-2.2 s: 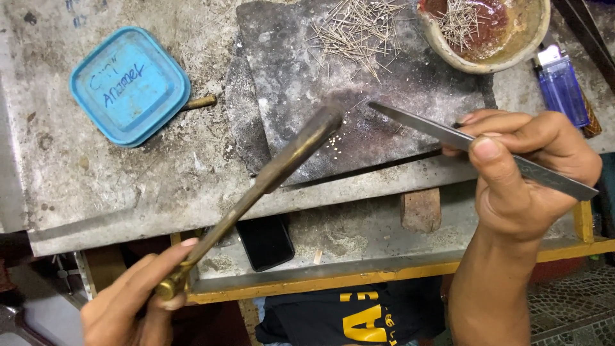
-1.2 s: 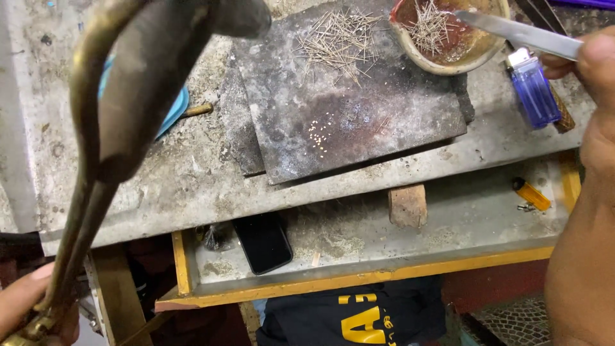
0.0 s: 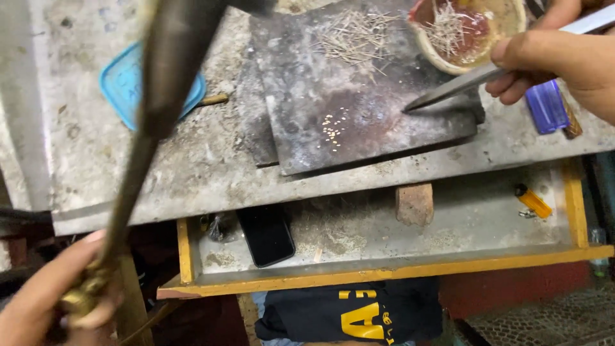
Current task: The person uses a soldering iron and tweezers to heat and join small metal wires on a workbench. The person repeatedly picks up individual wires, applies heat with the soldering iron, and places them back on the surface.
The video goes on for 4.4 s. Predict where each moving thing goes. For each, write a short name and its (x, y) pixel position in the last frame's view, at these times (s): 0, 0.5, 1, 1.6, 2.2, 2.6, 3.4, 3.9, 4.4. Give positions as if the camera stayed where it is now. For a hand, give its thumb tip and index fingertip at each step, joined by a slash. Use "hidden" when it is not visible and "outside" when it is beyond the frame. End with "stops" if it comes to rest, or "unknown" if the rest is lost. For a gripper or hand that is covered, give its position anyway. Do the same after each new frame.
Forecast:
brass soldering torch: (149, 139) (257, 197) (263, 193) (267, 188) (266, 187) (266, 187) (166, 177) (172, 178) (248, 184)
steel tweezers: (504, 65) (483, 140) (454, 142) (454, 138) (455, 139) (455, 140) (552, 130) (536, 133) (567, 59)
thin metal wire: (397, 120) (370, 114) (345, 108) (345, 103) (346, 104) (345, 107) hidden hidden hidden
left hand: (105, 283)/(96, 264) (181, 278)/(196, 245) (187, 271)/(201, 239) (187, 264)/(205, 235) (189, 263)/(205, 232) (189, 265)/(205, 234) (155, 298)/(165, 260) (159, 294)/(168, 254) (181, 287)/(201, 237)
right hand: (496, 49)/(528, 62) (488, 131)/(513, 140) (448, 130)/(470, 145) (449, 129)/(470, 140) (451, 128)/(472, 140) (448, 128)/(467, 139) (554, 125)/(580, 127) (512, 121)/(532, 132) (481, 69)/(531, 81)

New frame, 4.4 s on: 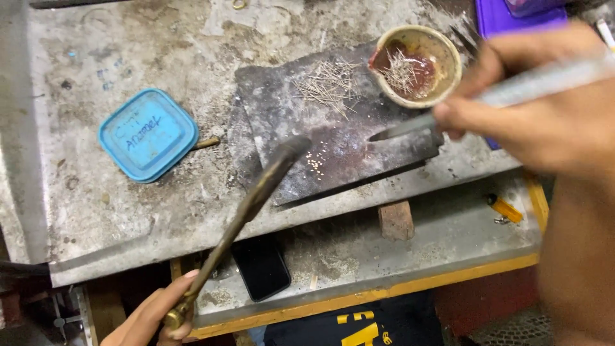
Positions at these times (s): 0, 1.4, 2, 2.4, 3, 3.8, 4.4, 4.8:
brass soldering torch: (242, 217) (232, 205) (233, 213) (255, 218) (262, 212) (264, 210) stops
steel tweezers: (490, 98) (439, 90) (460, 83) (438, 153) (426, 154) stops
left hand: (182, 327)/(200, 273) (173, 297)/(188, 262) (172, 298)/(189, 268) (191, 301)/(204, 264) (201, 291)/(213, 253) (204, 291)/(215, 252) (205, 290)/(215, 254) (194, 287)/(210, 254)
right hand: (430, 107)/(468, 115) (400, 88)/(419, 99) (413, 81)/(446, 92) (428, 145)/(442, 151) (415, 146)/(429, 151) stops

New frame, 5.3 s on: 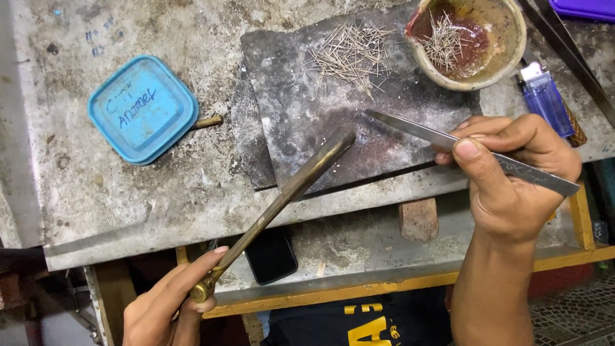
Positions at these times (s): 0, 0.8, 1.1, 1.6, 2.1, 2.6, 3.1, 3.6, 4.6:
brass soldering torch: (276, 207) (272, 202) (272, 202) (268, 201) (201, 201) (195, 198) (197, 202) (254, 224) (268, 221)
steel tweezers: (473, 151) (472, 150) (471, 150) (474, 149) (569, 107) (540, 128) (467, 78) (493, 161) (475, 162)
left hand: (203, 283)/(221, 250) (204, 283)/(218, 247) (204, 282)/(218, 247) (196, 283)/(211, 249) (166, 322)/(172, 264) (163, 323)/(167, 262) (163, 329)/(166, 269) (170, 312)/(197, 278) (185, 299)/(211, 268)
right hand: (460, 140)/(481, 149) (460, 140)/(481, 148) (458, 141)/(480, 148) (462, 137)/(483, 147) (583, 108)/(560, 120) (531, 103)/(559, 131) (474, 44)/(473, 69) (481, 152)/(499, 159) (459, 150)/(483, 155)

